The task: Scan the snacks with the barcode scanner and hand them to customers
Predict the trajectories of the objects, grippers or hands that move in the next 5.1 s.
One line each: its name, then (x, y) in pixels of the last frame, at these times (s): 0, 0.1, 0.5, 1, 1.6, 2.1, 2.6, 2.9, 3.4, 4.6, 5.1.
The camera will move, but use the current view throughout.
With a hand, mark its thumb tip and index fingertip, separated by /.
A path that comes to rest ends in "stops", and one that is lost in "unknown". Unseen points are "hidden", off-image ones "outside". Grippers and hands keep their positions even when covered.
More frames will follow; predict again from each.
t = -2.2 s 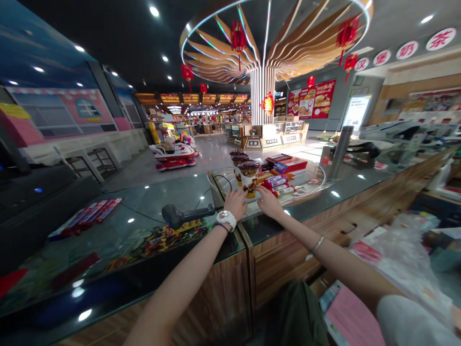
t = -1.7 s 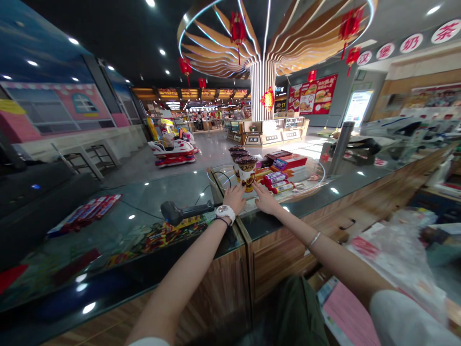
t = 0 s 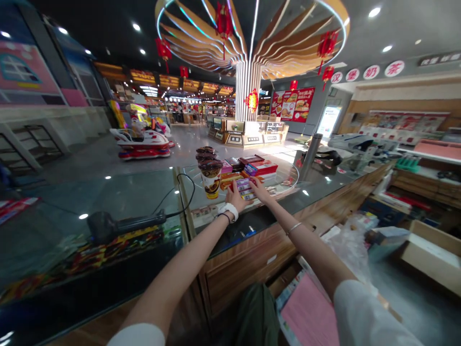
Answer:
bunch of purple and red candy tubes: (246, 187) (247, 186) (249, 189) (257, 192) (255, 196) (254, 195) (256, 195) (257, 196) (259, 195) (274, 182) (273, 181)
left hand: (255, 201)/(236, 180) (256, 202)/(238, 180) (257, 204)/(239, 182) (266, 208)/(246, 186) (262, 210)/(249, 190) (246, 186)/(247, 183) (251, 185)/(252, 183) (253, 184)/(255, 186) (260, 194)/(255, 186) (273, 181)/(274, 177) (271, 187)/(271, 176)
right hand: (252, 181)/(251, 176) (252, 182)/(252, 178) (252, 184)/(253, 179) (261, 188)/(260, 181) (260, 187)/(258, 184) (261, 188)/(258, 186) (260, 190)/(258, 185) (261, 190)/(258, 184) (266, 190)/(264, 189) unknown

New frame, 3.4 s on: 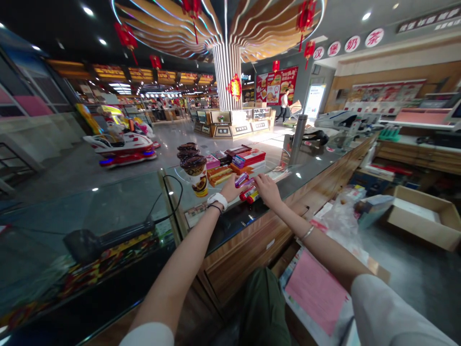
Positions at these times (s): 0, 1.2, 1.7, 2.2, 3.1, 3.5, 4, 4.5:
bunch of purple and red candy tubes: (247, 187) (261, 172) (260, 172) (261, 173) (262, 177) stops
left hand: (248, 187)/(241, 180) (259, 171)/(261, 167) (258, 177)/(257, 166) (254, 182)/(255, 182) (258, 187)/(258, 171) (228, 201)/(230, 183) (161, 238)/(160, 215) (26, 287)/(23, 264)

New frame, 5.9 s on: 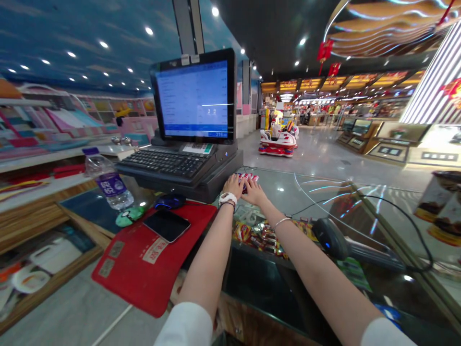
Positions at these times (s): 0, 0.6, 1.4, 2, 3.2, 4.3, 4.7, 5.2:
long red candy pack: (254, 180) (254, 182) (273, 212) (275, 213) (291, 214) (350, 198) (355, 205) (346, 204)
long red candy pack: (249, 178) (248, 181) (266, 210) (268, 211) hidden (265, 217) stops
bunch of red and blue candy packs: (241, 178) (241, 180) (255, 206) (252, 207) (242, 208) stops
left hand: (242, 180)/(238, 175) (245, 186)/(243, 183) (257, 217)/(254, 204) (266, 234)/(267, 219) (290, 221)/(289, 207) (327, 198)/(328, 192) (337, 205)/(345, 196) (335, 206)/(338, 200)
right hand: (239, 195)/(243, 179) (241, 199)/(245, 184) (252, 241)/(258, 211) (278, 230)/(267, 210) (302, 215)/(291, 206) (370, 204)/(367, 191) (362, 208)/(356, 203) (354, 211)/(353, 196)

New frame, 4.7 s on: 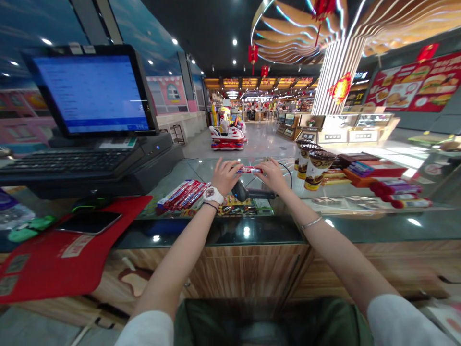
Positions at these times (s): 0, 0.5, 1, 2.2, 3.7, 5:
long red candy pack: (249, 170) (244, 171) (241, 170) (254, 172) (238, 167) (236, 168)
black handheld barcode scanner: (248, 193) (248, 193) (248, 193) (248, 193) (262, 172) (266, 170)
left hand: (239, 173)/(243, 166) (239, 174)/(242, 170) (236, 174)/(239, 171) (246, 177)/(252, 172) (232, 172)/(235, 167) (231, 175)/(233, 170)
right hand: (254, 172)/(252, 169) (250, 175)/(249, 166) (255, 203)/(250, 185) (260, 168)/(265, 170) (263, 183)/(262, 177) (266, 180)/(266, 172)

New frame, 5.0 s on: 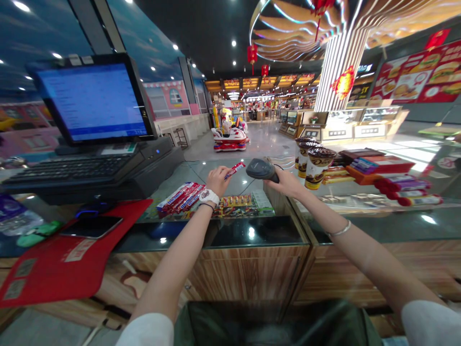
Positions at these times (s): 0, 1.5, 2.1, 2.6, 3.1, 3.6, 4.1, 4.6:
long red candy pack: (234, 169) (253, 168) (299, 178) (350, 183) (357, 184) (351, 185) (347, 181) (347, 186)
black handheld barcode scanner: (263, 171) (253, 193) stops
left hand: (230, 177)/(232, 171) (245, 174)/(249, 170) (296, 184)/(297, 181) (330, 190)/(343, 182) (340, 187)/(347, 187) (340, 191)/(346, 190) (339, 191)/(340, 189) (338, 192)/(338, 186)
right hand: (264, 181)/(265, 172) (268, 175)/(264, 171) (307, 183)/(300, 178) (373, 187)/(363, 181) (370, 192)/(363, 182) (359, 195)/(355, 185) (351, 190)/(349, 180) (350, 189)/(349, 180)

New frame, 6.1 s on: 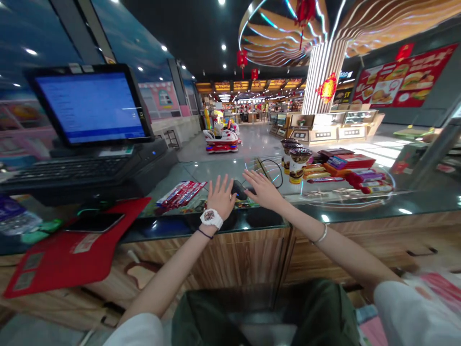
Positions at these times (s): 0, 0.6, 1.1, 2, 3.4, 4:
long red candy pack: (191, 194) (191, 194) (191, 194) (197, 191) (247, 168) (245, 169)
left hand: (235, 193)/(233, 179) (197, 199)/(193, 189) (198, 202)/(195, 194) (193, 198)/(196, 192) (240, 170)/(244, 168) (240, 171)/(245, 169)
right hand: (245, 191)/(240, 175) (209, 200)/(197, 187) (207, 200)/(196, 192) (205, 192)/(200, 191) (250, 170)/(247, 164) (249, 172)/(246, 166)

